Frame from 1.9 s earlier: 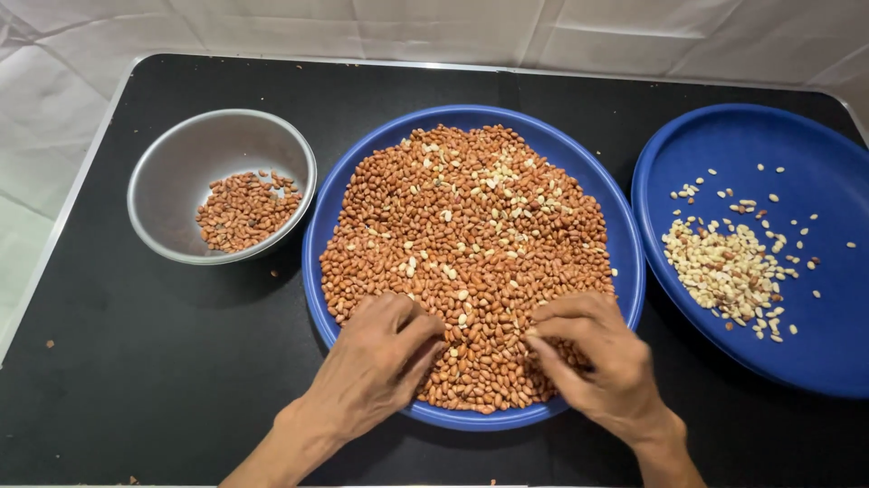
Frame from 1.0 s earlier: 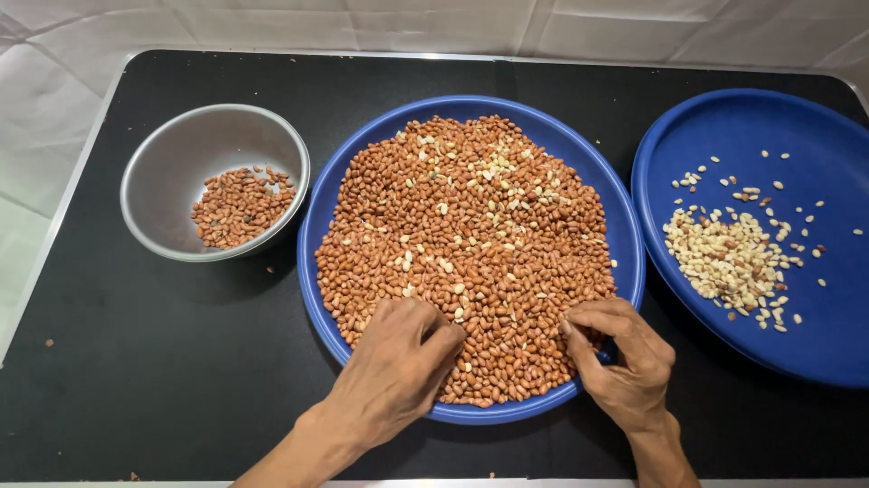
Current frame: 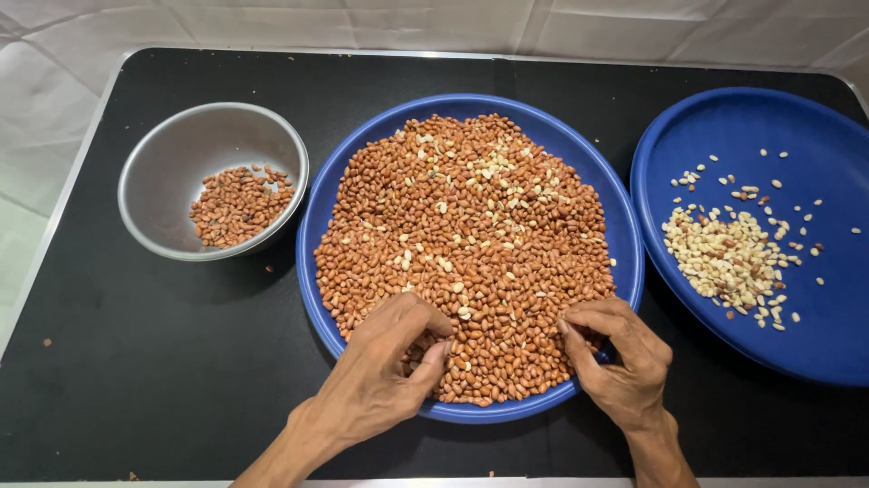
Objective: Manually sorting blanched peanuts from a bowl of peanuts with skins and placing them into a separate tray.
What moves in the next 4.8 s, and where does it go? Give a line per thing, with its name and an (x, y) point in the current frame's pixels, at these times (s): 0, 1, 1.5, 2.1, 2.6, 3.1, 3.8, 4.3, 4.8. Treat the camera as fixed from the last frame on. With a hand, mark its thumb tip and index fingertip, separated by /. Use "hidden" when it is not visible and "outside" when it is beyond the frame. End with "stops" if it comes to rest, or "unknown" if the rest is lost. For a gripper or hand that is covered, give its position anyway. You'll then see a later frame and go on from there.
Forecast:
blanched peanut: hidden (415, 366) (496, 353) (592, 337) hidden hidden hidden hidden hidden
blanched peanut: (464, 313) (464, 313) (464, 313) (464, 313) (464, 313) (464, 313) (485, 318) (500, 322) (736, 288)
left hand: (442, 344)/(447, 345) (359, 290)/(356, 280) (370, 324)/(369, 321) (400, 353)/(396, 350) (404, 348)/(404, 339) (402, 342)/(404, 345) (261, 222)/(250, 200) (427, 356)/(425, 349) (425, 339)/(425, 336)
right hand: (562, 323)/(570, 317) (574, 348)/(565, 336) (407, 366)/(414, 368) (595, 338)/(594, 327) (777, 277)/(790, 261) (555, 324)/(548, 309) (457, 321)/(451, 308) (509, 323)/(504, 315) (737, 285)/(754, 274)

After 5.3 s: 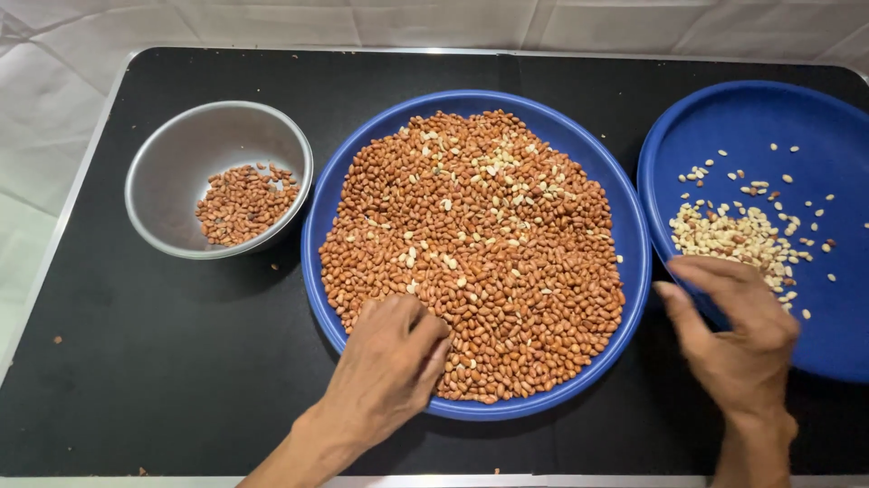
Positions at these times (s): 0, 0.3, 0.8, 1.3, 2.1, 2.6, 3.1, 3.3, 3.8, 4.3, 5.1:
blanched peanut: (472, 363) (472, 363) (516, 350) (559, 337) hidden hidden hidden hidden hidden hidden hidden
blanched peanut: (462, 281) (462, 281) (462, 281) (462, 281) (462, 281) (462, 281) (462, 281) (462, 281) (486, 288) (513, 297) hidden
left hand: (446, 339)/(437, 343) (330, 247)/(331, 253) (374, 264)/(361, 234) (422, 329)/(424, 315) (435, 344)/(428, 340) (409, 321)/(409, 311) (380, 283)/(382, 275) (396, 275)/(399, 271) stops
right hand: (667, 283)/(675, 268) (516, 355)/(506, 338) (467, 366)/(470, 360) (560, 343)/(562, 335) (462, 378)/(462, 374) (510, 358)/(507, 346) (747, 280)/(755, 265) (562, 312)/(562, 286) (468, 301)/(479, 300) (522, 311)/(512, 295) (580, 315)/(573, 297)

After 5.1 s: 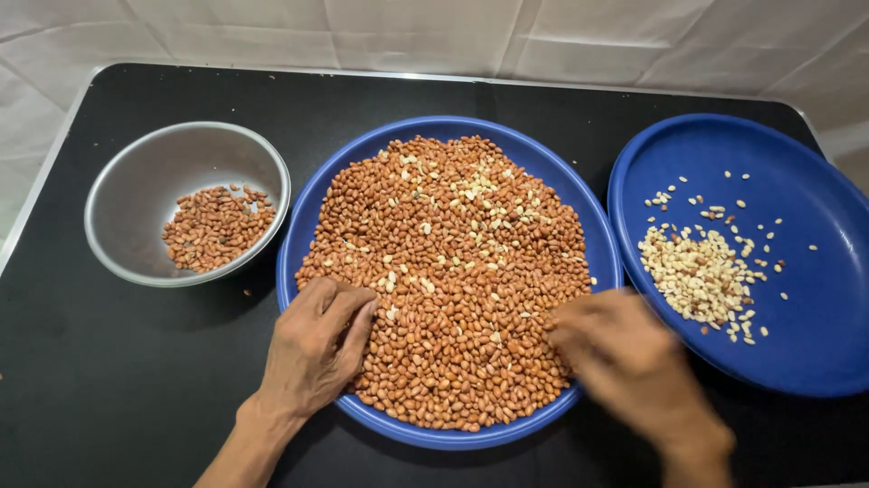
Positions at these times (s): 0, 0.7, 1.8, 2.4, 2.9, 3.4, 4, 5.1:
right hand: (560, 343)/(553, 324) (498, 350)/(495, 337) (505, 355)/(500, 340) (526, 346)/(522, 337) (521, 348)/(519, 332) (533, 344)/(528, 333) (519, 386)/(516, 377) (692, 303)/(698, 294)

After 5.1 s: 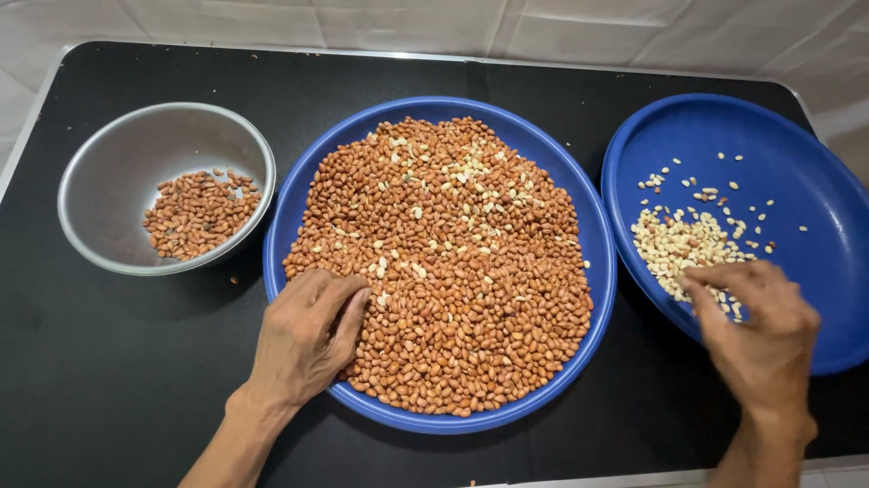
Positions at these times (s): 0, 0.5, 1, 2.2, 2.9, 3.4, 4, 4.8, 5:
right hand: (686, 284)/(692, 274) (500, 359)/(505, 354) (460, 361)/(461, 324) (545, 321)/(534, 303) (530, 304)/(525, 289) (572, 289)/(571, 281) (503, 366)/(488, 346) (529, 353)/(519, 335) (676, 267)/(683, 256)

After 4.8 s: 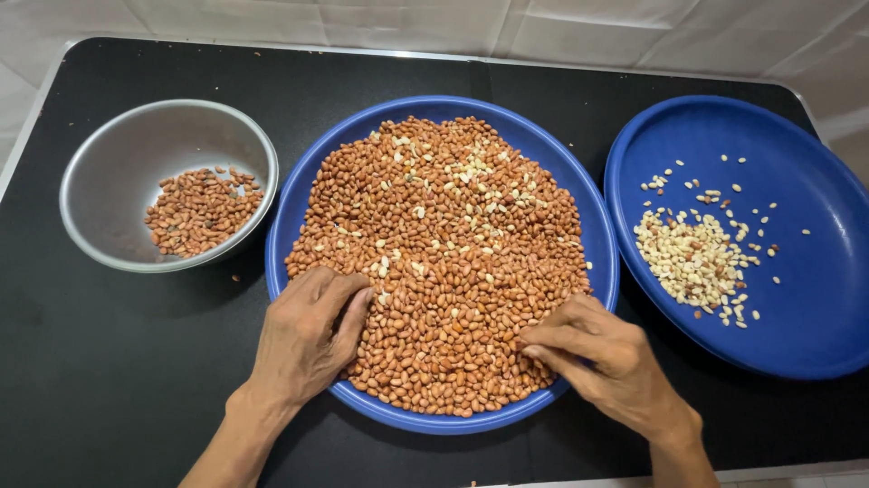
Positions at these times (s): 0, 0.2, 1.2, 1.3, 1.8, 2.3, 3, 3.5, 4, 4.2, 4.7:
blanched peanut: hidden hidden hidden hidden (490, 277) (490, 277) (490, 277) (490, 277) (614, 269) hidden hidden
left hand: (368, 292)/(366, 286) (367, 292)/(365, 289) (368, 293)/(366, 289) (368, 293)/(366, 289) (370, 292)/(366, 289) (369, 294)/(367, 288) (369, 292)/(367, 288) (371, 293)/(367, 290) (369, 294)/(367, 288) (371, 292)/(367, 289) (358, 255)/(344, 251)
right hand: (532, 354)/(522, 335) (680, 268)/(687, 258) (463, 328)/(469, 321) (500, 326)/(494, 308) (633, 269)/(635, 245) (481, 313)/(475, 311) (622, 274)/(616, 267) (490, 296)/(488, 270) (616, 278)/(613, 267) (688, 265)/(686, 261) (505, 260)/(498, 247)

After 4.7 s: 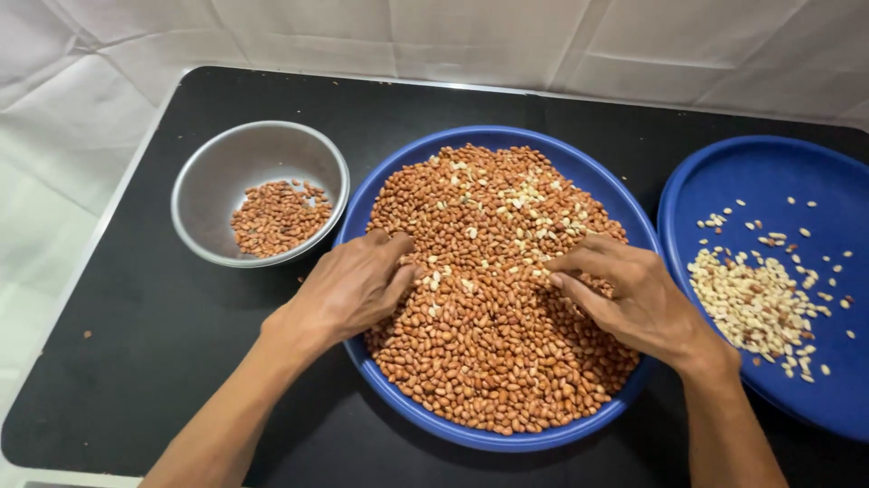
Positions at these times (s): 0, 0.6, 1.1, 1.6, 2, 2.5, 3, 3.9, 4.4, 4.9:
left hand: (415, 268)/(402, 263) (538, 308)/(516, 287) (437, 260)/(432, 251) (405, 256)/(408, 256) (406, 258)/(406, 259) (406, 259)/(406, 261) (406, 260)/(406, 261) (432, 293)/(430, 290) (431, 294)/(427, 291) (449, 335)/(447, 332)
right hand: (555, 284)/(549, 271) (562, 270)/(550, 266) (573, 331)/(563, 314) (556, 350)/(562, 346) (559, 342)/(561, 337) (691, 278)/(692, 272) (645, 281)/(647, 279) (449, 361)/(457, 345) (467, 352)/(480, 354) (680, 320)/(684, 307)

